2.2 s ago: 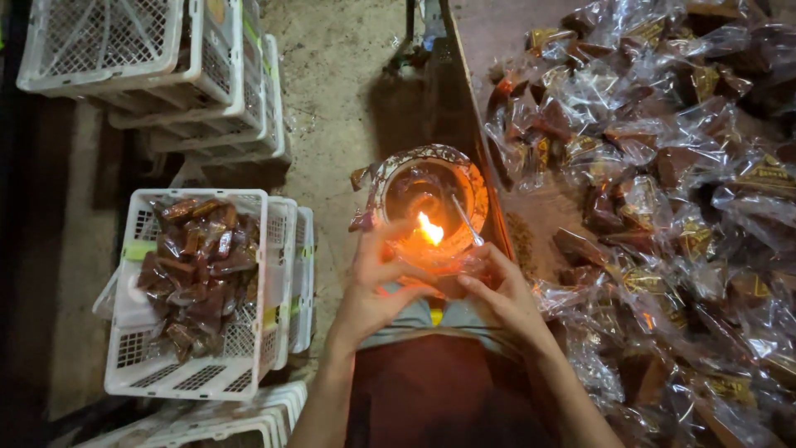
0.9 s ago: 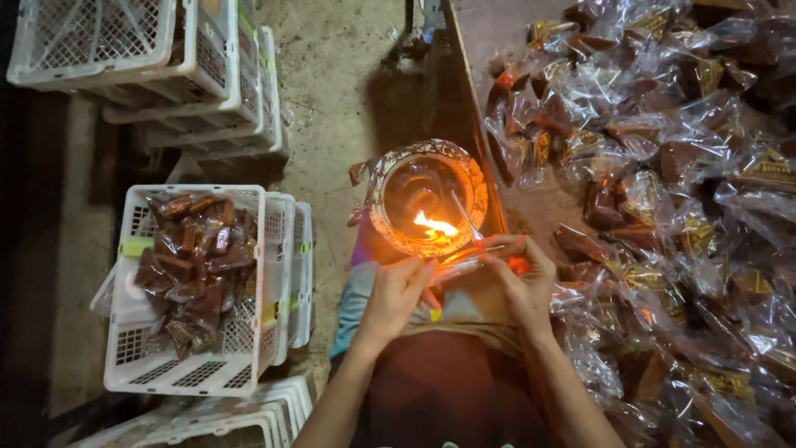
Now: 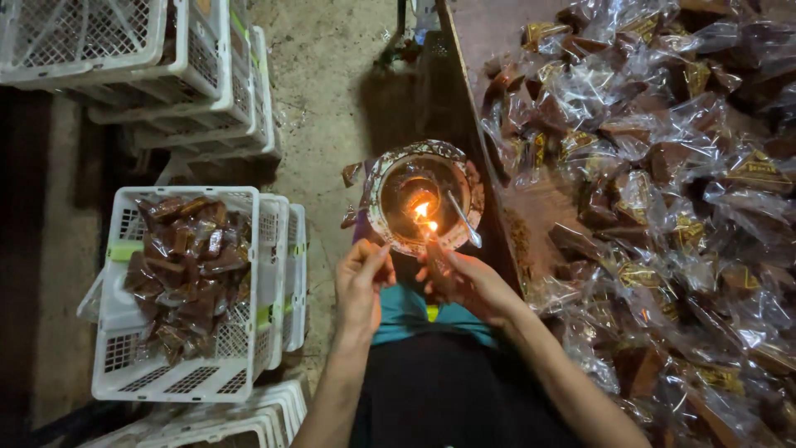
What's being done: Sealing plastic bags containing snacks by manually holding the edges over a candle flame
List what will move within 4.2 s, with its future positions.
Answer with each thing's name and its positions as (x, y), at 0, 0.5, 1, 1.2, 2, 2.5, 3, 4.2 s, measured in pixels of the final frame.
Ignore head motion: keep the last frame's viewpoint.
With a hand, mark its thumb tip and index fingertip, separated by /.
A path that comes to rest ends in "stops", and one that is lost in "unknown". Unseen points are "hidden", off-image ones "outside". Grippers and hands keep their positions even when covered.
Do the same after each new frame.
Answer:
brown snack in clear plastic bag: (438, 264) (427, 284) (446, 283) (414, 256) hidden hidden hidden hidden
brown snack in clear plastic bag: (577, 241) (577, 241) (577, 241) (577, 241) (502, 247) (449, 268) (433, 268) (429, 276)
left hand: (387, 248)/(377, 270) (419, 253)/(419, 261) (453, 295)/(449, 280) (404, 261)/(410, 268) (438, 280)/(422, 226) (443, 270)/(443, 268) (405, 243)/(404, 246) (417, 271)/(395, 283)
right hand: (445, 249)/(428, 259) (428, 290)/(439, 294) (437, 296)/(445, 251) (479, 259)/(487, 233) (524, 241)/(547, 207) (457, 272)/(460, 276) (448, 273)/(458, 263) (436, 286)/(446, 267)

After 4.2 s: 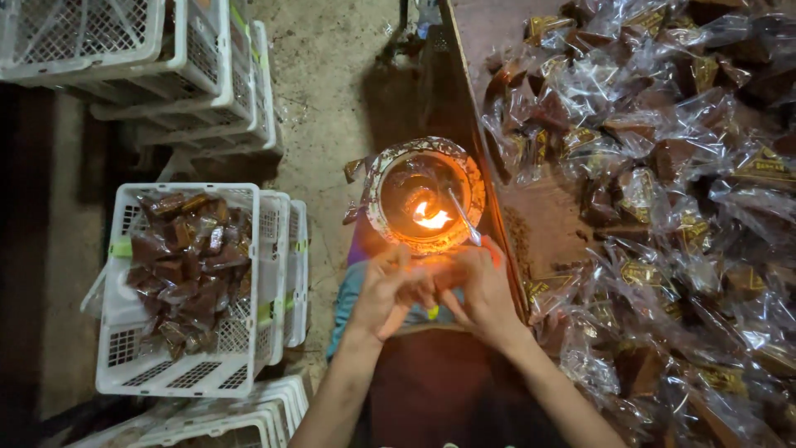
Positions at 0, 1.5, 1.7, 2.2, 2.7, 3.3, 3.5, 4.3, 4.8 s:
brown snack in clear plastic bag: (433, 274) (443, 288) (438, 286) (254, 304) (193, 295) stops
brown snack in clear plastic bag: (550, 294) (550, 294) (550, 294) (538, 286) (526, 278) (445, 275) (442, 272) (440, 281) (435, 289)
left hand: (421, 269)/(399, 280) (447, 294)/(425, 300) (443, 281)/(450, 278) (268, 332)/(288, 268) (441, 322)/(441, 257) (430, 254)/(416, 259) (426, 270)/(414, 265) (432, 282)/(428, 296) (433, 286)/(437, 294)
right hand: (440, 284)/(451, 266) (445, 292)/(450, 264) (439, 295)/(444, 269) (516, 347)/(509, 262) (538, 281)/(537, 271) (451, 276)/(456, 261) (456, 272)/(463, 250) (459, 257)/(468, 261) (436, 297)/(436, 272)

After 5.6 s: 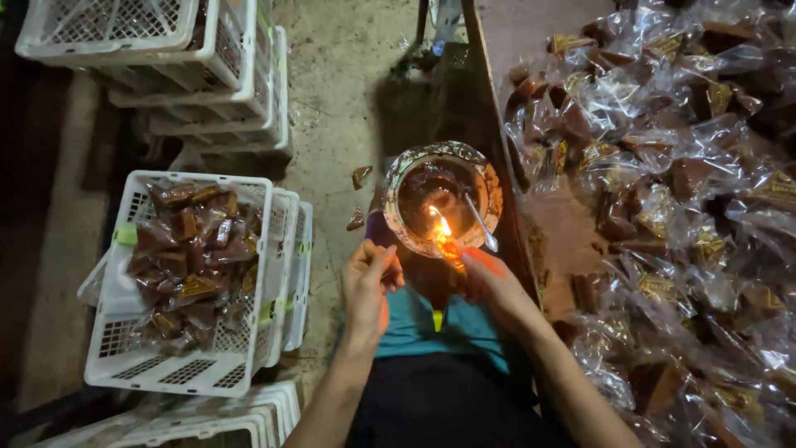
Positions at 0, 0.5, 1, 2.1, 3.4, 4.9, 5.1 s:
brown snack in clear plastic bag: (450, 253) (435, 281) (452, 299) (200, 247) stops
brown snack in clear plastic bag: hidden hidden hidden hidden (445, 264) (460, 272) (451, 281)
left hand: (391, 246)/(384, 266) (425, 255)/(430, 257) (464, 310)/(449, 268) (345, 258)/(357, 257) (459, 285)/(438, 243) (438, 283)/(411, 294) (454, 276)/(441, 294)
right hand: (465, 251)/(458, 266) (443, 289)/(434, 276) (453, 302)/(456, 279) (632, 259)/(662, 221) (455, 282)/(456, 272) (473, 274)/(482, 273) (452, 281)/(458, 259)

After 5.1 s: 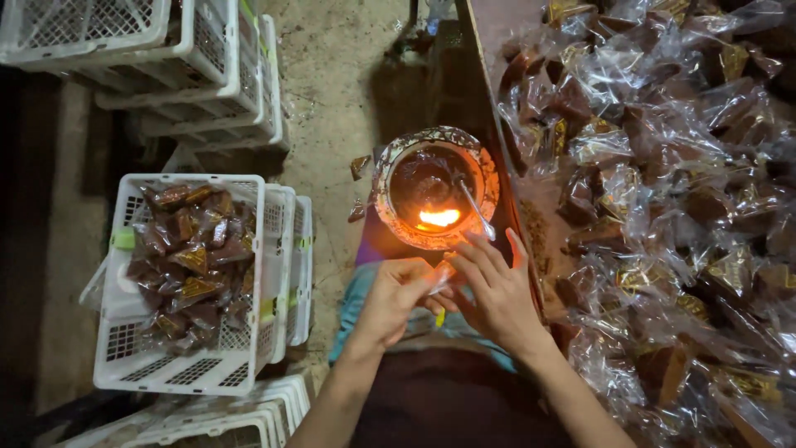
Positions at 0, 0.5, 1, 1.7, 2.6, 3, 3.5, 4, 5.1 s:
brown snack in clear plastic bag: (443, 281) (450, 252) (433, 277) (280, 270) (188, 269) stops
left hand: (447, 274)/(435, 294) (384, 245)/(372, 265) (415, 250)/(408, 259) (278, 296)/(308, 230) (445, 266)/(434, 265) (404, 257)/(380, 260) (417, 272)/(414, 283) (435, 284)/(421, 264) (370, 238)/(356, 251)
right hand: (447, 280)/(451, 256) (464, 229)/(458, 275) (453, 282)/(446, 259) (568, 232)/(607, 197) (452, 295)/(472, 222) (466, 272)/(471, 258) (468, 261)/(477, 261) (476, 255)/(486, 261) (431, 273)/(442, 276)

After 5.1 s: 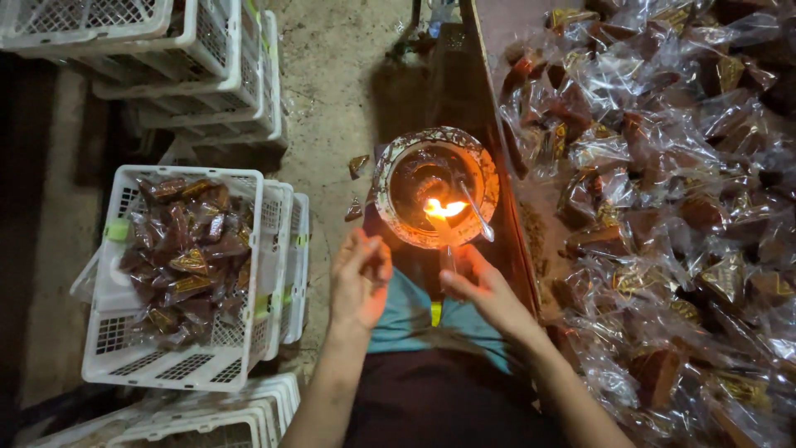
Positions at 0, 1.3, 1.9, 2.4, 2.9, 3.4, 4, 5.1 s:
brown snack in clear plastic bag: (448, 255) (435, 280) (189, 270) stops
brown snack in clear plastic bag: hidden hidden (594, 198) (447, 255) (437, 269) (444, 272) (430, 272) (447, 282)
left hand: (373, 237)/(359, 250) (441, 285)/(438, 292) (324, 276)/(330, 246) (455, 274)/(433, 264) (425, 289)/(421, 278) (422, 272)/(417, 283) (422, 269)/(399, 273) (439, 291)/(437, 258)
right hand: (433, 274)/(444, 277) (453, 279)/(465, 267) (616, 207)/(624, 203) (452, 288)/(468, 226) (457, 269)/(460, 266) (461, 266)/(472, 268) (444, 283)/(449, 255) (458, 275)/(454, 247)

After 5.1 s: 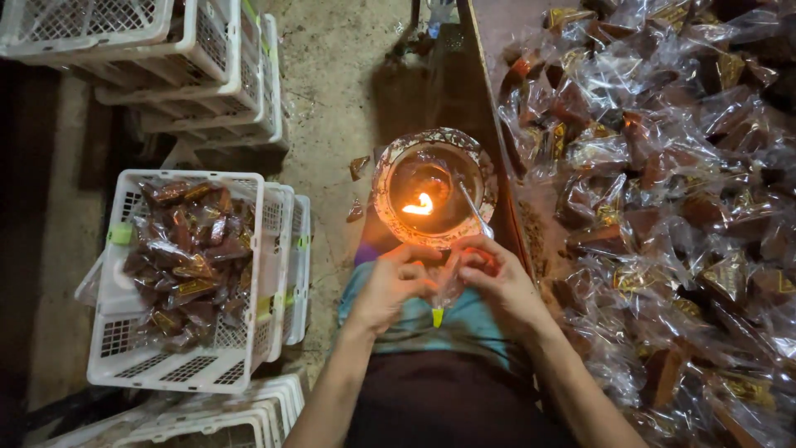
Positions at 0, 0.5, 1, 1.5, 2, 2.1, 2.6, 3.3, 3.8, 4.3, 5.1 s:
brown snack in clear plastic bag: (448, 280) (359, 271) (200, 241) stops
brown snack in clear plastic bag: (598, 240) (611, 232) (622, 224) (470, 258) (443, 270) (440, 265) (450, 266) (444, 273) (438, 269) (451, 257) (442, 291)
left hand: (440, 289)/(439, 256) (361, 242)/(386, 240) (326, 247)/(354, 239) (460, 286)/(464, 234) (414, 254)/(402, 251) (411, 243)/(392, 248) (438, 273)/(436, 256) (442, 269)/(417, 284) (412, 252)/(396, 259) (408, 246)/(397, 255) (462, 287)/(452, 294)
right hand: (459, 273)/(455, 245) (541, 239)/(535, 219) (614, 235)/(637, 216) (511, 242)/(495, 232) (462, 270)/(467, 274) (468, 266)/(474, 272) (467, 264)/(482, 265) (456, 272)/(457, 254) (436, 285)/(453, 244) (463, 252)/(445, 246) (451, 283)/(449, 263)

